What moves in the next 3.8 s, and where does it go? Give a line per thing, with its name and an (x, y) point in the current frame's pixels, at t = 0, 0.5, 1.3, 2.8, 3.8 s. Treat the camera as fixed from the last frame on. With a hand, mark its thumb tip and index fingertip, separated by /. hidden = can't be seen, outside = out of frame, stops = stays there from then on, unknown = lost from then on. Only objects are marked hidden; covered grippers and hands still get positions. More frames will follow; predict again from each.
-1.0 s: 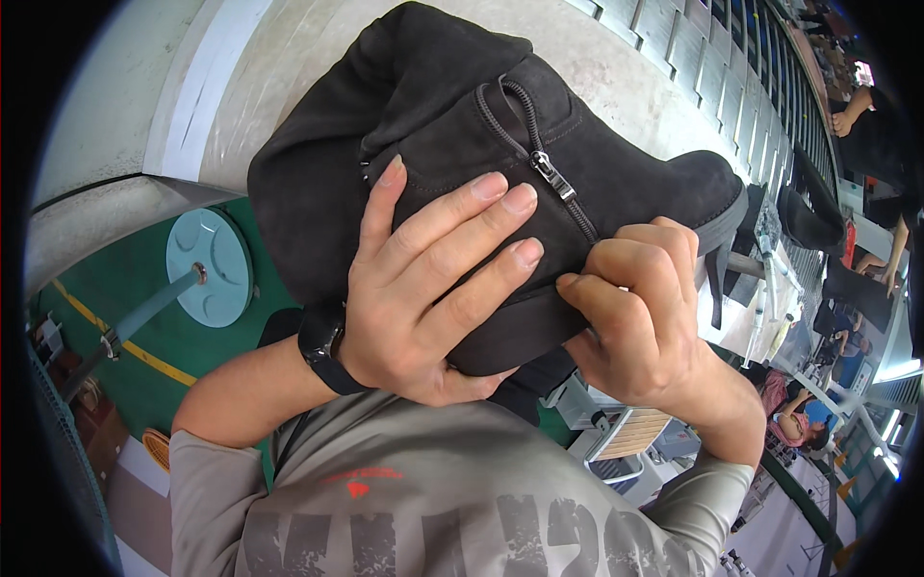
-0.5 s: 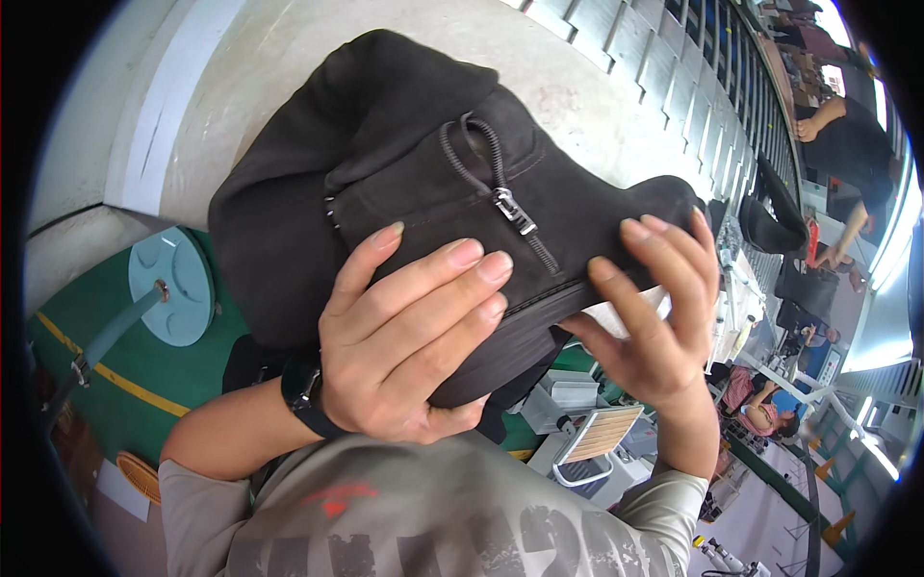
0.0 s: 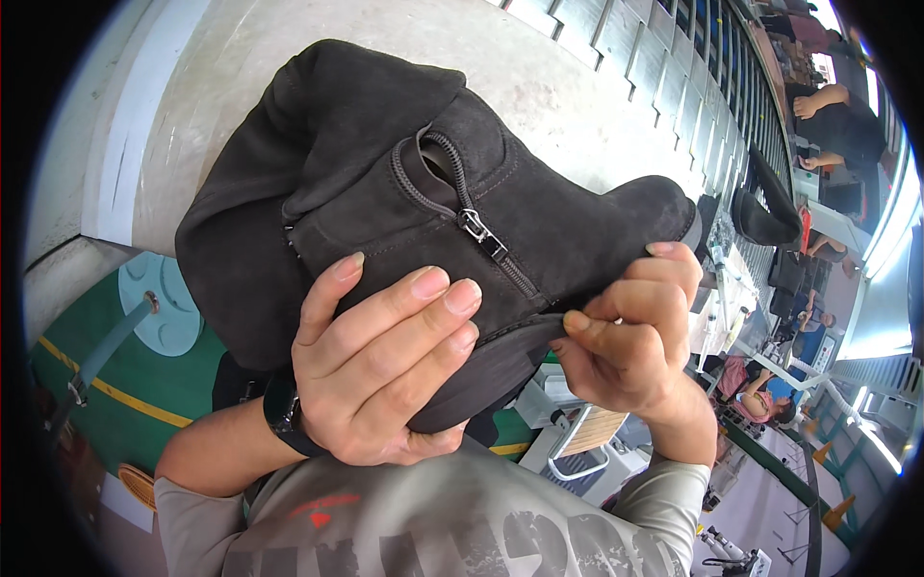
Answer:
black suede zippered boot: (426, 224) (433, 222) (419, 195) (516, 305) (561, 326)
left hand: (471, 422)/(456, 325) (486, 444)/(473, 318) (542, 327)/(589, 201) (530, 351)/(605, 255) (532, 341)/(594, 254)
right hand: (558, 323)/(574, 322) (571, 321)/(634, 236) (589, 330)/(624, 283) (682, 326)/(604, 254) (771, 277)/(718, 222)

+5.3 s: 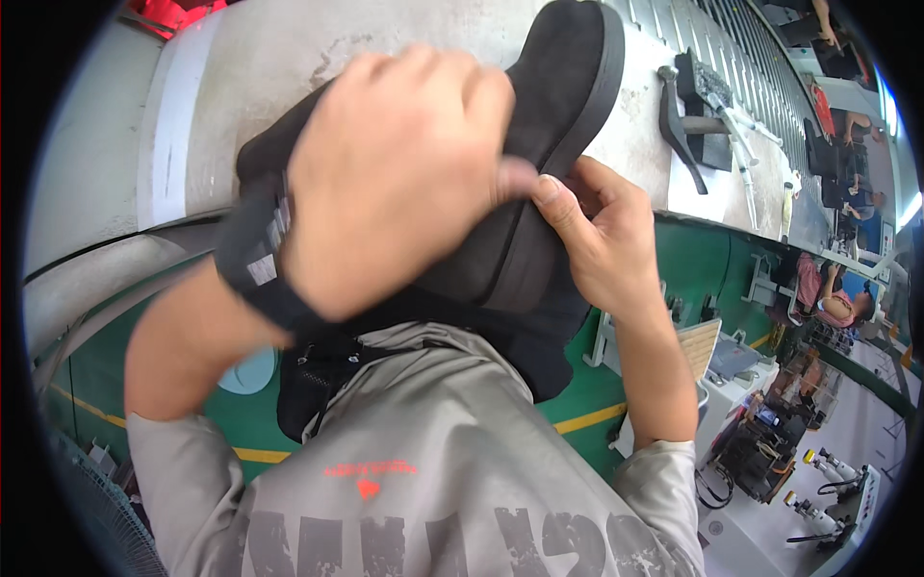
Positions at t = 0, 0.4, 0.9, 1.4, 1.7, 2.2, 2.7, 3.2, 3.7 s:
black suede zippered boot: (462, 180) (453, 169) (452, 169) (463, 169) (466, 127) (471, 127) (452, 120) (468, 137) (465, 145)
left hand: (533, 183)/(484, 86) (398, 214)/(426, 150) (519, 37)/(462, 42) (536, 45)/(456, 71) outside/(432, 13) (493, 246)/(531, 41) (528, 236)/(532, 57) (544, 235)/(550, 70) (545, 239)/(546, 66)
right hand: (521, 189)/(564, 213) (504, 339)/(583, 173) (596, 29)/(551, 23) outside/(524, 26) outside (630, 55)/(560, 62) (558, 105)/(591, 152) (627, 143)/(618, 218) (598, 152)/(610, 211)

